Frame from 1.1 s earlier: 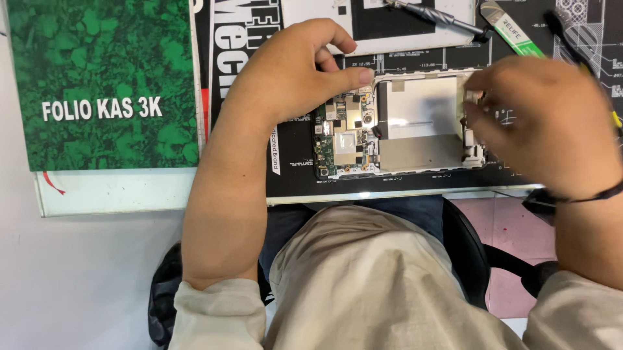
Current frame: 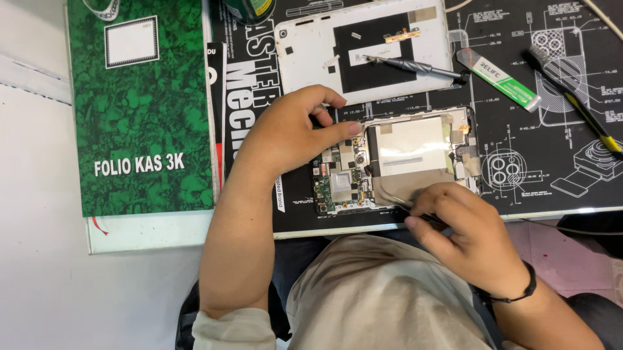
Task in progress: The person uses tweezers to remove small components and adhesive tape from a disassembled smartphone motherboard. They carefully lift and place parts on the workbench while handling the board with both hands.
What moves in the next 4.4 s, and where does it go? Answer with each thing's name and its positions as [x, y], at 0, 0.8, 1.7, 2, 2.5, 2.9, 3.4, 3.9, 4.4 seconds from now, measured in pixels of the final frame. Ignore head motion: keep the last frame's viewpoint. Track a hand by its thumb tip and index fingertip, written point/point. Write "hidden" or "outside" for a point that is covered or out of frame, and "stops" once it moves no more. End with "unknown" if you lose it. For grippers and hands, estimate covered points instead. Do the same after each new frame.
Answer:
curved metal tweezers: [405, 205] [396, 220] [391, 214] [392, 214] [396, 213] [390, 216] [388, 211] stops
left hand: [359, 133]/[343, 107] [356, 135]/[341, 109] [355, 154]/[345, 115] [345, 165]/[349, 118] stops
right hand: [412, 224]/[419, 212] [398, 229]/[400, 215] [393, 218]/[398, 210] [394, 217]/[400, 211] [395, 215]/[404, 212] [391, 222]/[399, 215] [388, 217]/[399, 217] stops

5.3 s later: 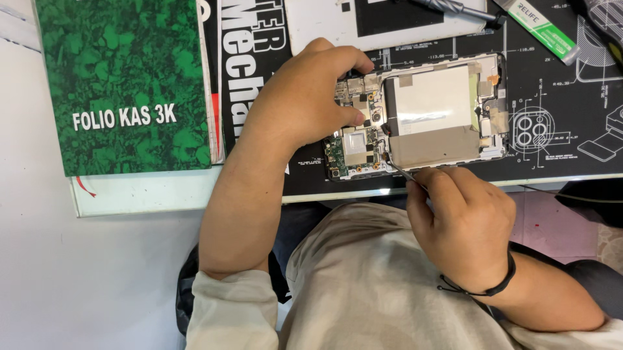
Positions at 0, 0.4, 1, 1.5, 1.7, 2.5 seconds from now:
curved metal tweezers: [408, 176] [411, 178] [417, 172] [426, 169] [473, 140] [426, 124]
left hand: [357, 124]/[366, 69] [358, 124]/[367, 70] [359, 123]/[368, 70] [360, 124]/[369, 70] [358, 111]/[365, 62] outside/[325, 4]
right hand: [414, 183]/[422, 181] [414, 185]/[427, 181] [422, 180]/[431, 178] [435, 179]/[438, 171] [478, 158]/[485, 140] [437, 130]/[440, 123]

